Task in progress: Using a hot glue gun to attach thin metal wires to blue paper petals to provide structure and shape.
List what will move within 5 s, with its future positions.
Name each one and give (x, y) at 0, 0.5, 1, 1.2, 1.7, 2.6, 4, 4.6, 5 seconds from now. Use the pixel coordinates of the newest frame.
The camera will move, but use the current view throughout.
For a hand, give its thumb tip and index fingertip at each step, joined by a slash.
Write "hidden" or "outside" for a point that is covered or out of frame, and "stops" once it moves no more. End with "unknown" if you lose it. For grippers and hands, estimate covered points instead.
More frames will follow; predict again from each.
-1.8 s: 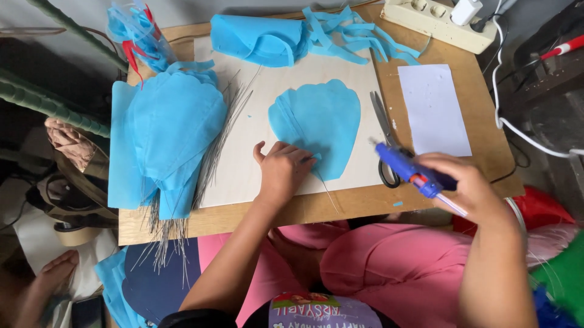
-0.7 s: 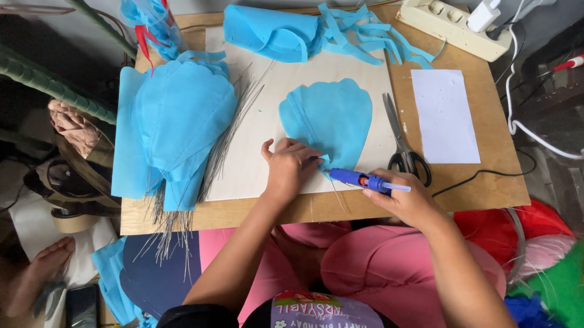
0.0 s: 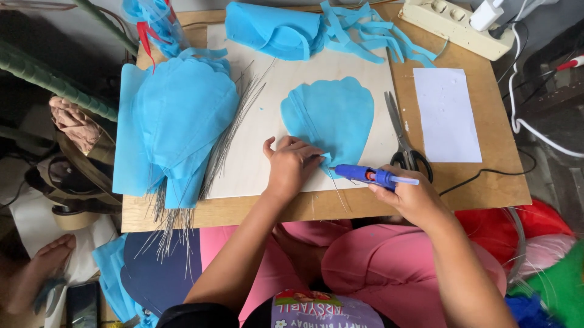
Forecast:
blue hot glue gun: (371, 176) (368, 177) (370, 177) (368, 180) (371, 180) (371, 183) (452, 146) stops
right hand: (373, 188)/(378, 182) (368, 189)/(374, 181) (371, 188)/(378, 182) (368, 192)/(375, 183) (373, 192)/(381, 184) (373, 193)/(380, 187) (399, 156)/(400, 140) (338, 175)/(333, 172) (337, 178)/(333, 177)

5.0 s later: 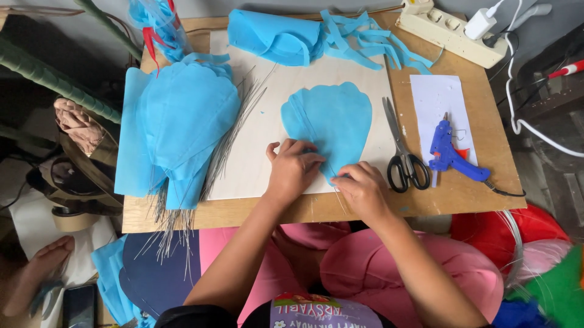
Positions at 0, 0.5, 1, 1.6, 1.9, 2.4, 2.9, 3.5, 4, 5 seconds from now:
blue paper petal: (328, 126) (328, 126) (328, 126) (328, 126) (328, 126) (328, 126) (328, 126) (330, 137) (324, 150) (303, 146)
left hand: (316, 167)/(320, 164) (318, 168)/(321, 164) (323, 170)/(321, 163) (309, 166)/(320, 162) (308, 167)/(321, 163) (309, 167)/(321, 163) (315, 172)/(319, 142) (328, 150)/(302, 112) (326, 160)/(299, 124) (335, 145)/(323, 109)
right hand: (337, 182)/(333, 182) (341, 177)/(325, 170) (344, 182)/(327, 173) (344, 181)/(327, 168) (343, 192)/(325, 174) (350, 194)/(330, 171) (391, 188)/(378, 148) (368, 186)/(365, 158) (321, 75)/(326, 68) (361, 178)/(357, 160)

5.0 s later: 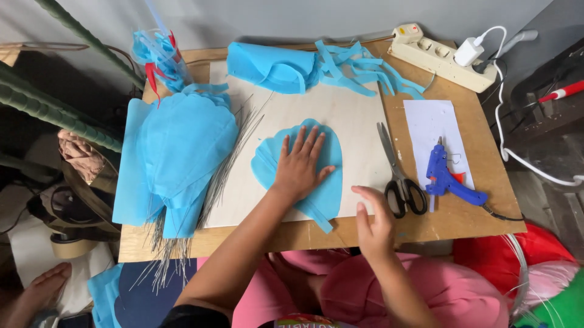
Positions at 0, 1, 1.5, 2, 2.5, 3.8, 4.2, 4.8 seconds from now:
blue paper petal: (303, 169) (307, 157) stops
thin metal wire: hidden hidden hidden (261, 121) (311, 82) (291, 184) (294, 176) (286, 183)
left hand: (334, 169)/(322, 134) (339, 158)/(326, 124) (338, 155)/(325, 122) (336, 156)/(323, 124) (272, 116)/(266, 96) (348, 210)/(355, 213) (345, 209)/(350, 216) (350, 212)/(348, 221)
right hand: (359, 202)/(355, 185) (342, 191)/(343, 167) (313, 101)/(319, 111) (288, 76)/(291, 84) (385, 68)/(383, 65) (372, 225)/(368, 221) (363, 227)/(367, 219) (358, 230)/(359, 222)

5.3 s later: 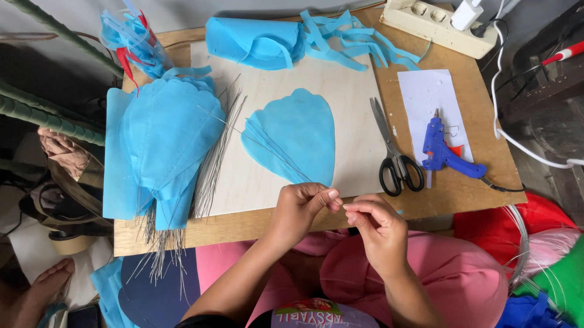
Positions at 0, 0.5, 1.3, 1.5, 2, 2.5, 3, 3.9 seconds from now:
thin metal wire: (283, 162) (281, 164) (273, 160) (281, 160) (291, 169) stops
left hand: (336, 193)/(338, 203) (331, 188)/(334, 201) (334, 189)/(337, 196) (328, 188)/(330, 191) (286, 165)/(291, 164) (288, 166)/(294, 168) (287, 167)/(291, 162) (294, 169)/(297, 162)
right hand: (348, 215)/(347, 209) (361, 202)/(355, 196) (353, 208)/(347, 208) (352, 215)/(349, 213) (349, 214)/(346, 212) (333, 211)/(323, 198) (333, 212)/(324, 198) (330, 215)/(321, 204)

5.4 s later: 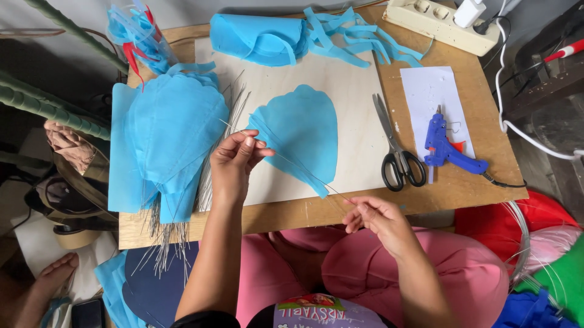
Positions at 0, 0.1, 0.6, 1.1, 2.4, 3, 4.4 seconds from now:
thin metal wire: (290, 162) (291, 163) (330, 262) (397, 124) (341, 131) (325, 133) (325, 127)
left hand: (249, 138)/(256, 132) (247, 139)/(253, 134) (330, 264)/(333, 266) (336, 181)/(329, 140) (318, 138)/(310, 102) (320, 144)/(314, 101) (303, 97)/(304, 91)
right hand: (362, 205)/(349, 200) (363, 203)/(351, 200) (408, 134)/(386, 132) (383, 179)/(380, 177) (346, 165)/(345, 155) (331, 161)/(331, 154) (336, 156)/(336, 151)

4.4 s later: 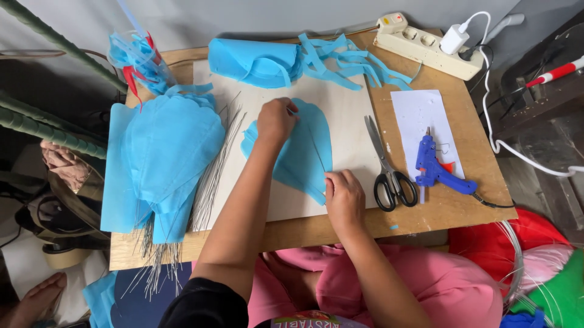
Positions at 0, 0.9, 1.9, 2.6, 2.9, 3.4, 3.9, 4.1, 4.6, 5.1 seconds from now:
thin metal wire: (316, 150) (314, 153) (313, 168) (318, 159) (323, 157) (324, 156) (326, 153) (326, 153) (317, 166) (326, 161)
left hand: (294, 120)/(295, 115) (300, 131)/(298, 117) (305, 136)/(302, 122) (311, 134)/(313, 138) (319, 137)/(320, 142) (321, 141)/(323, 147) (324, 142)/(324, 146) (324, 142)/(325, 146) (295, 120)/(299, 123) (312, 127)/(316, 130)
right hand: (326, 179)/(326, 174) (324, 176)/(323, 171) (318, 213)/(326, 214) (327, 204)/(331, 209) (332, 204)/(328, 197) (331, 203)/(327, 196) (331, 190)/(326, 181) (333, 192)/(327, 183) (339, 229)/(334, 218) (332, 180)/(324, 174)

